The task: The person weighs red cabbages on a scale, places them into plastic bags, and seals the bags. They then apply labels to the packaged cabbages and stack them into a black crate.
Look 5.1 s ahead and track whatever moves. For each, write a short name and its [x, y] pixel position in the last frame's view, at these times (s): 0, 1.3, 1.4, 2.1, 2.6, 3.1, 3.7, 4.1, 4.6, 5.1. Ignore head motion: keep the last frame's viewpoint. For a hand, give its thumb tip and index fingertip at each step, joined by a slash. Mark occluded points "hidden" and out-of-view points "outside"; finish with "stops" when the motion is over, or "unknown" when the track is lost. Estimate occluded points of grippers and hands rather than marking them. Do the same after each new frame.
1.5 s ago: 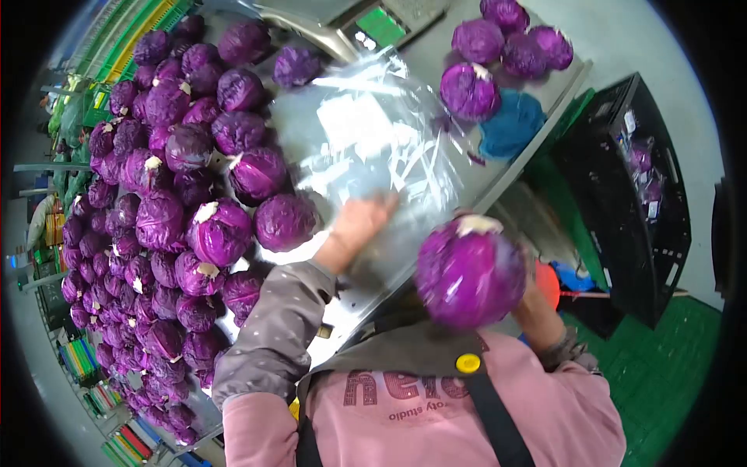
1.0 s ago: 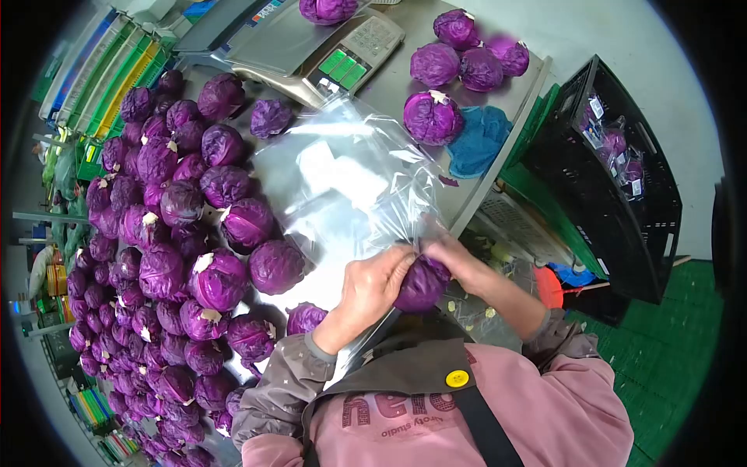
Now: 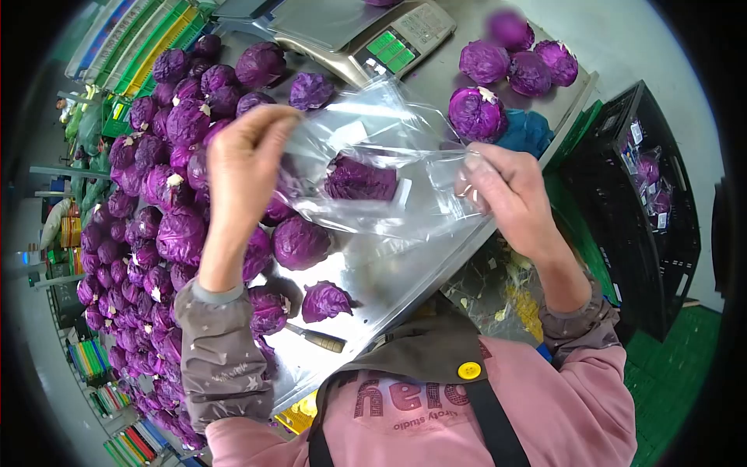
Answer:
red cabbage: [361, 183] [340, 228] [337, 231] [345, 215] [348, 210] [346, 207] [391, 244] [387, 254] [414, 298] [672, 238]
clear plastic bag: [373, 181] [345, 246] [342, 248] [344, 243] [349, 229] [348, 207] [396, 240] [391, 253] [418, 295] [677, 234]
thin plastic seal strip: hidden [561, 306] [626, 256] hidden hidden hidden hidden hidden hidden hidden
left hand: [284, 120]/[292, 112] [331, 270]/[372, 262] [333, 279]/[377, 278] [362, 274]/[325, 251] [327, 260]/[329, 257] [313, 255]/[314, 251] [343, 273]/[359, 284] [362, 273]/[342, 249] [379, 257]/[410, 264] [627, 225]/[606, 209]

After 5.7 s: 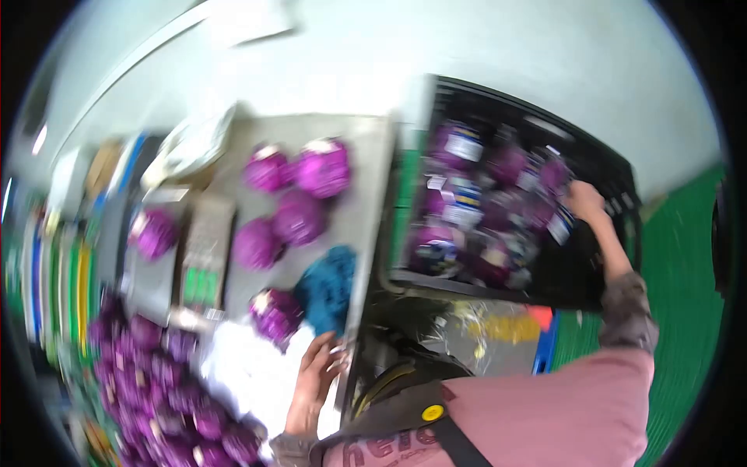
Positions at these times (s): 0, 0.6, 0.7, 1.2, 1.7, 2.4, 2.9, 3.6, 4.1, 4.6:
red cabbage: [153, 232] [153, 232] [153, 233] [161, 215] [145, 263] [317, 431] [307, 418] outside [256, 459] outside
clear plastic bag: hidden [259, 386] [259, 386] [259, 386] [259, 386] [261, 392] [261, 416] [260, 440] [273, 443] [271, 460]
left hand: [325, 347]/[331, 334] [281, 419]/[284, 409] [281, 431]/[283, 422] [279, 438]/[279, 433] [289, 434]/[279, 422] [279, 419]/[276, 410] [284, 447]/[277, 439] [197, 465]/[193, 460] outside outside
right hand: [563, 196]/[574, 196] [172, 233]/[160, 196] [157, 237]/[149, 194] [146, 204]/[152, 199] [136, 251]/[135, 267] [304, 415]/[298, 412] [298, 418]/[300, 410] outside [259, 464]/[275, 466] outside

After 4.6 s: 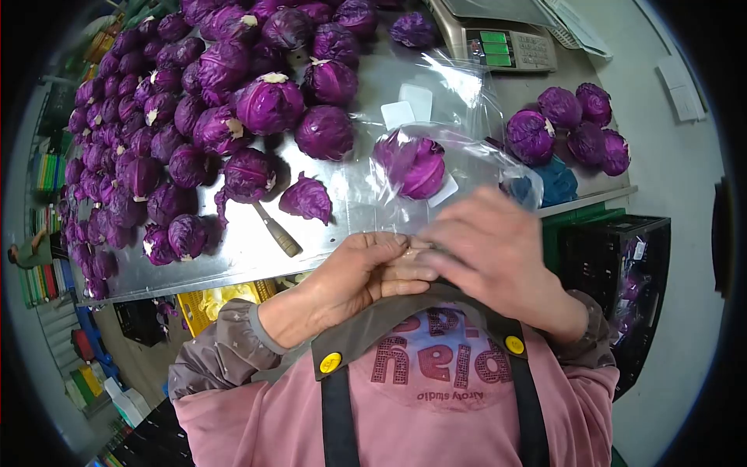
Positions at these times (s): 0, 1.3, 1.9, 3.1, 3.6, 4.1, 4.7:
red cabbage: [416, 167] [425, 167] [429, 193] [629, 263] hidden hidden hidden
clear plastic bag: [438, 187] [431, 190] [425, 198] [597, 235] hidden hidden hidden
left hand: [401, 236]/[421, 247] [408, 242]/[391, 165] [359, 197]/[359, 206] [625, 207]/[608, 214] [520, 218]/[516, 204] unknown
right hand: [436, 258]/[437, 238] [480, 182]/[481, 176] [495, 194]/[495, 191] [631, 277]/[634, 252] [609, 342]/[598, 338] unknown

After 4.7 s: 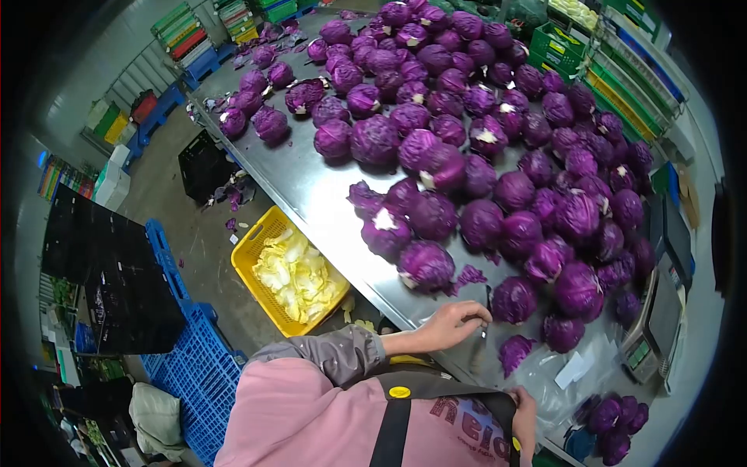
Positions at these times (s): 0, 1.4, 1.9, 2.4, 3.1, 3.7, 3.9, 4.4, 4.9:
red cabbage: [253, 83] [253, 83] [255, 77] [251, 68] [374, 181] [390, 200] [388, 201] hidden hidden
red cabbage: [246, 103] [246, 103] [246, 103] [246, 103] [272, 88] [270, 77] [290, 81] [381, 120] [381, 120]
left hand: [479, 322]/[487, 318] [250, 88]/[243, 84] [259, 87]/[257, 66] [244, 66]/[239, 70] [281, 89]/[272, 73] [252, 68]/[264, 74] [271, 57]/[287, 62] [345, 51]/[345, 39] [349, 35]/[338, 18]
right hand: [506, 400]/[507, 394] [365, 147]/[383, 158] [374, 140]/[378, 139] [366, 137]/[374, 142] [397, 163]/[380, 163] [419, 177]/[399, 184] [419, 177]/[398, 184] unknown

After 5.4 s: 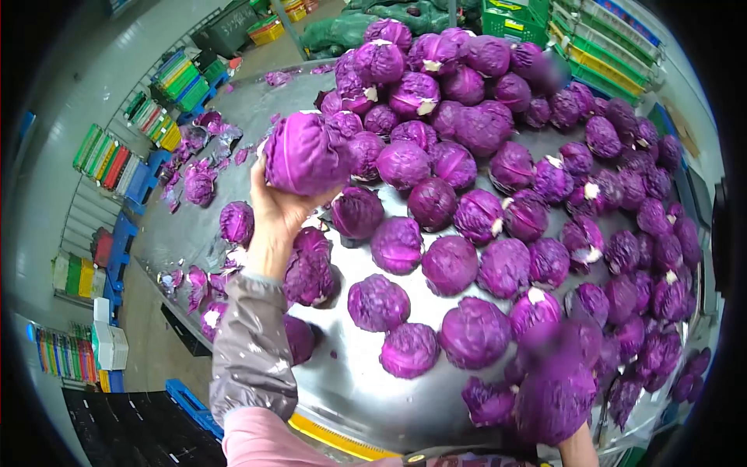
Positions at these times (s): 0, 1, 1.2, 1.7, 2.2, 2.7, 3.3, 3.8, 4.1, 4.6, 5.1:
red cabbage: [306, 153] [658, 356] [680, 351] [697, 333] [707, 315] hidden hidden [712, 297] stops
clear plastic bag: hidden [642, 386] [642, 386] [642, 386] [642, 386] [642, 386] [642, 386] [642, 386] [642, 386] [658, 385] [651, 411]
left hand: [261, 155]/[297, 145] [679, 371]/[664, 347] unknown

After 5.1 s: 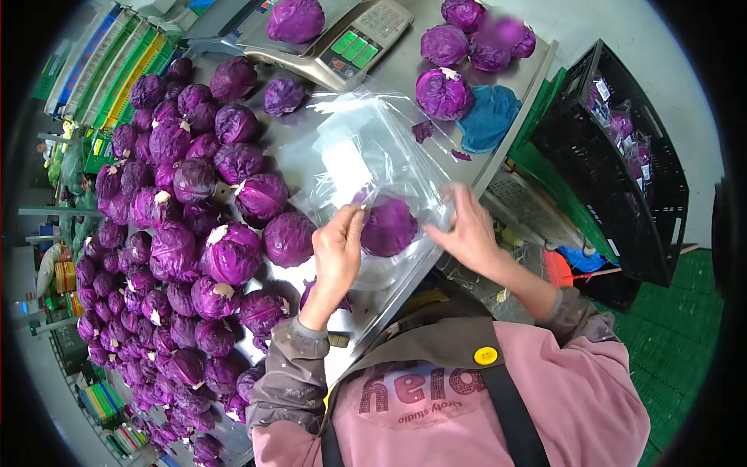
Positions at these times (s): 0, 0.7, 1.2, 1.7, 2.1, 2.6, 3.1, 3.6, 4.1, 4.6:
red cabbage: [388, 226] [339, 232] [316, 276] [315, 273] [313, 276] [316, 264] [337, 251] [374, 265] [382, 260] [407, 183]
clear plastic bag: [383, 222] [371, 238] [364, 264] [369, 258] [363, 260] [357, 265] [369, 256] [385, 253] [391, 250] [375, 187]
left hand: [358, 211]/[360, 204] [329, 290]/[298, 261] [347, 351]/[364, 350] [321, 347]/[347, 336] [331, 348]/[352, 339] [295, 345]/[321, 333] [348, 309]/[342, 302] [319, 288]/[334, 300] [362, 285]/[348, 251] [340, 192]/[348, 181]
right hand: [425, 233]/[433, 205] [432, 240]/[444, 246] [361, 366]/[347, 361] [347, 437]/[344, 433] [350, 358]/[342, 348] [629, 425]/[619, 401] [388, 281]/[370, 277] [424, 233]/[424, 219] [411, 232]/[414, 224] [480, 199]/[454, 151]

